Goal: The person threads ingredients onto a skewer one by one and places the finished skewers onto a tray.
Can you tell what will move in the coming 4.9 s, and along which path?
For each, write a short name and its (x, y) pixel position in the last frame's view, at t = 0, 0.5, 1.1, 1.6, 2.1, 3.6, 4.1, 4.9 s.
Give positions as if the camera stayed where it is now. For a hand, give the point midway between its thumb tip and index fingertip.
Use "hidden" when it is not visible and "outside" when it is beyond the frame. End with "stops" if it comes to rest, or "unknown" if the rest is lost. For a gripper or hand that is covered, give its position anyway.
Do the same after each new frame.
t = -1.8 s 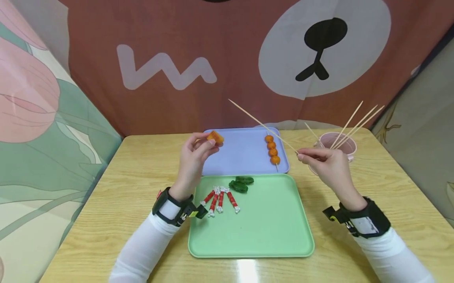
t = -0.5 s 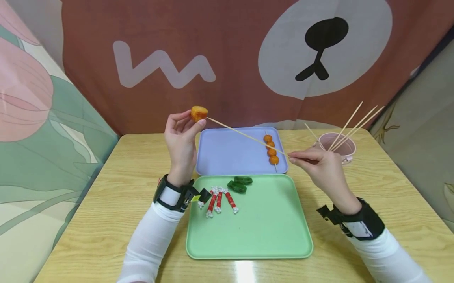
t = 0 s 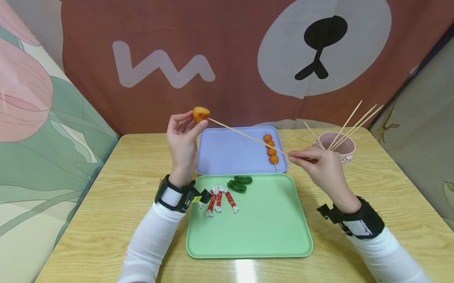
wooden skewer: (253, 139) (253, 140) (252, 141) (250, 142) (247, 143) (244, 147) (243, 148) (260, 139)
orange grilled food chunk: (201, 114) (206, 117) (208, 118) (224, 126) (236, 135) (251, 149) (257, 154) (278, 150)
left hand: (198, 116) (205, 119) (207, 118) (222, 127) (234, 136) (252, 152) (257, 156) (237, 175)
right hand: (293, 157) (292, 158) (292, 158) (288, 160) (284, 161) (280, 165) (277, 167) (296, 162)

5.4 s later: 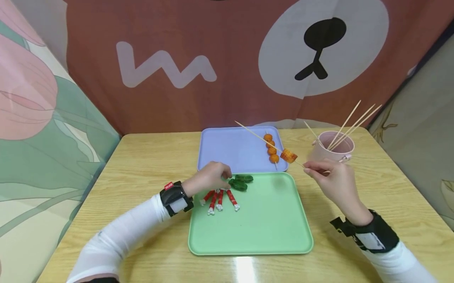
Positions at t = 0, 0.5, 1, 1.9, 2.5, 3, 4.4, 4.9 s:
wooden skewer: (274, 147) (273, 146) (273, 146) (274, 145) (275, 144) (274, 146) (254, 142) (254, 141)
orange grilled food chunk: (289, 156) (287, 155) (288, 154) (289, 154) (290, 154) (289, 154) (275, 152) (275, 150)
green pepper piece: (238, 186) (239, 185) (242, 186) (245, 185) (244, 184) (238, 177) (202, 121) (200, 112)
left hand: (232, 184) (233, 185) (236, 183) (241, 183) (242, 185) (237, 180) (198, 127) (197, 120)

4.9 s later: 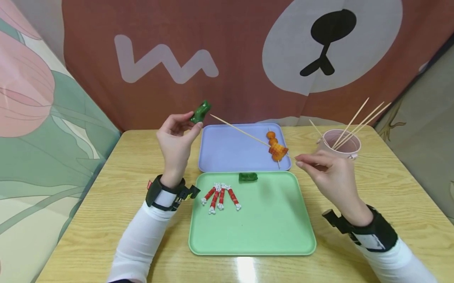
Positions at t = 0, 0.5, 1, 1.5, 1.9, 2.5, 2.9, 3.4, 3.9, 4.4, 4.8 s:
orange grilled food chunk: (279, 150) (280, 149) (278, 146) (278, 147) (276, 147) (275, 151) (272, 153) (271, 153) (272, 155) (271, 155) (277, 154)
green pepper piece: (201, 112) (202, 105) (205, 102) (210, 106) (214, 110) (227, 119) (241, 129) (253, 139) (255, 141) (258, 143) (262, 143)
left hand: (198, 119) (196, 109) (198, 108) (203, 111) (208, 114) (223, 125) (236, 134) (249, 143) (251, 147) (254, 148) (249, 150)
right hand: (301, 162) (302, 161) (301, 158) (300, 158) (299, 158) (296, 163) (291, 167) (290, 169) (292, 170) (291, 170) (297, 168)

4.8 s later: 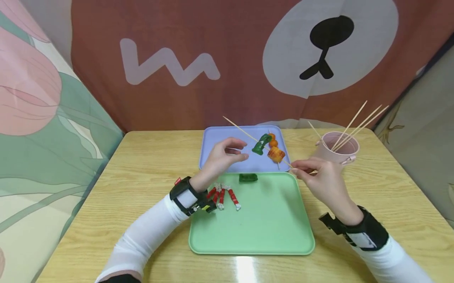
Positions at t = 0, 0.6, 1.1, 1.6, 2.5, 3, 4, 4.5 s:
wooden skewer: (261, 144) (280, 150) (280, 150) (281, 151) (279, 151) (274, 152) (265, 146) (265, 147)
orange grilled food chunk: (276, 155) (294, 161) (295, 161) (295, 160) (294, 162) (292, 163) (284, 158) (284, 158)
green pepper piece: (262, 144) (280, 150) (280, 150) (280, 151) (279, 151) (276, 153) (267, 147) (267, 148)
green pepper piece: (248, 178) (248, 178) (250, 181) (251, 179) (235, 147) (222, 132) (218, 118) (225, 122)
left hand: (249, 151) (246, 180) (246, 182) (249, 180) (229, 147) (216, 135) (210, 121) (215, 126)
right hand: (296, 168) (314, 176) (315, 176) (314, 176) (314, 177) (313, 178) (307, 172) (306, 173)

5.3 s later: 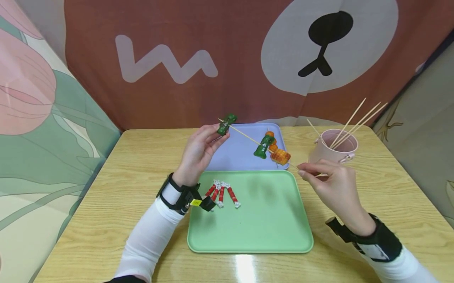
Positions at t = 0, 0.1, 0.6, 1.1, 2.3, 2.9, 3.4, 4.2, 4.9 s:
orange grilled food chunk: (281, 157) (280, 157) (279, 159) (277, 159) (262, 153) (262, 150) (259, 151) (258, 154) (258, 155)
green pepper piece: (264, 146) (264, 146) (262, 147) (261, 147) (257, 140) (259, 141) (257, 143) stops
green pepper piece: (227, 124) (227, 124) (240, 133) (246, 137) (250, 127) (255, 132) (254, 134) (253, 138) (253, 138)
left hand: (219, 127) (220, 127) (231, 135) (238, 139) (219, 136) (182, 148) (160, 155) (156, 153) (172, 142)
right hand: (302, 171) (302, 172) (300, 173) (298, 175) (269, 172) (267, 166) (263, 165) (262, 169) (292, 129)

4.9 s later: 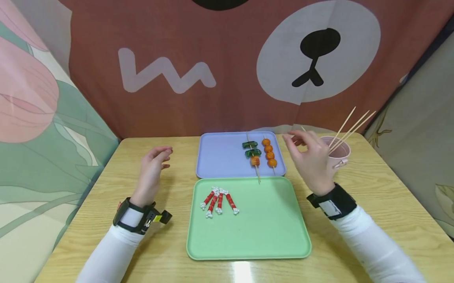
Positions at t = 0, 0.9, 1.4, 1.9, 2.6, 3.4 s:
wooden skewer: (305, 130) (313, 139) (312, 140) (315, 138) (320, 124) (319, 124)
left hand: (171, 148) (206, 137) (218, 145) (222, 150) (225, 142) (249, 130)
right hand: (287, 136) (309, 129) (310, 129) (315, 127) (323, 118) (329, 116)

